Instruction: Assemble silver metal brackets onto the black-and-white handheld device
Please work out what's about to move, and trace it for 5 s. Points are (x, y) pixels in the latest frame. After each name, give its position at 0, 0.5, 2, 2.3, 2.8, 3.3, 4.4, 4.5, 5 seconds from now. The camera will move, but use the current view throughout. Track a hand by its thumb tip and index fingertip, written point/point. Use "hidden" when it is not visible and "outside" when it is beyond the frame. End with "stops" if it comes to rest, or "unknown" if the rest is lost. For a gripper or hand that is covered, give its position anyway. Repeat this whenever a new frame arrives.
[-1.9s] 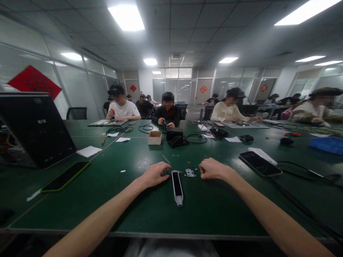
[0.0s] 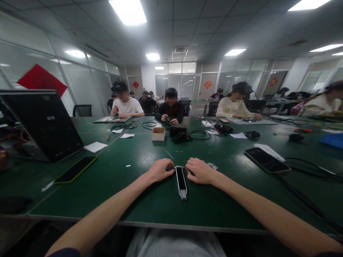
right hand: (188, 173)/(190, 174) (189, 173)/(190, 174) (187, 164)/(186, 163) (186, 168)/(186, 168) stops

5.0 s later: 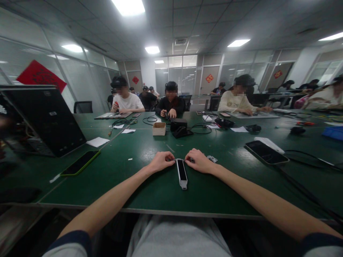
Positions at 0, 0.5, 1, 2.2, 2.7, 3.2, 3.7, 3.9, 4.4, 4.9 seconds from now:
right hand: (186, 161)/(186, 163) (186, 161)/(186, 163) (185, 161)/(185, 162) (198, 155)/(196, 155) (196, 157)/(195, 157) (195, 152)/(193, 153) (196, 153)/(197, 152) (197, 154)/(199, 151) (196, 153)/(199, 153) (189, 160)/(185, 158)

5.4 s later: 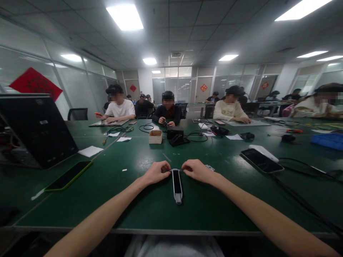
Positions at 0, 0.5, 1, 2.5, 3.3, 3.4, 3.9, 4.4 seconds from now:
silver metal bracket: hidden hidden hidden (189, 166) (180, 161) (173, 167) (164, 170) (166, 173)
left hand: (170, 173)/(171, 171) (170, 173)/(171, 171) (171, 173)/(171, 172) (170, 174)/(172, 171) (170, 162)/(171, 163) (172, 162)/(172, 163) (166, 166)/(165, 166) (168, 168)/(167, 170)
right hand: (184, 172)/(182, 171) (183, 173)/(181, 171) (183, 172)/(181, 171) (183, 167)/(181, 164) (185, 163)/(181, 164) (180, 168)/(175, 170) (185, 169)/(185, 169) (183, 172)/(183, 173)

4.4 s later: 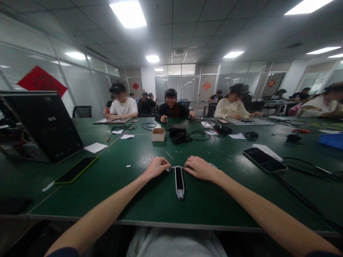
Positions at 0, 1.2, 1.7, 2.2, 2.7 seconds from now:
silver metal bracket: (213, 166) hidden (210, 163) (187, 164) (186, 164)
right hand: (185, 169)/(185, 170) (186, 166)/(186, 167) (210, 166)/(212, 166) (186, 163)/(189, 167) (183, 168)/(187, 173)

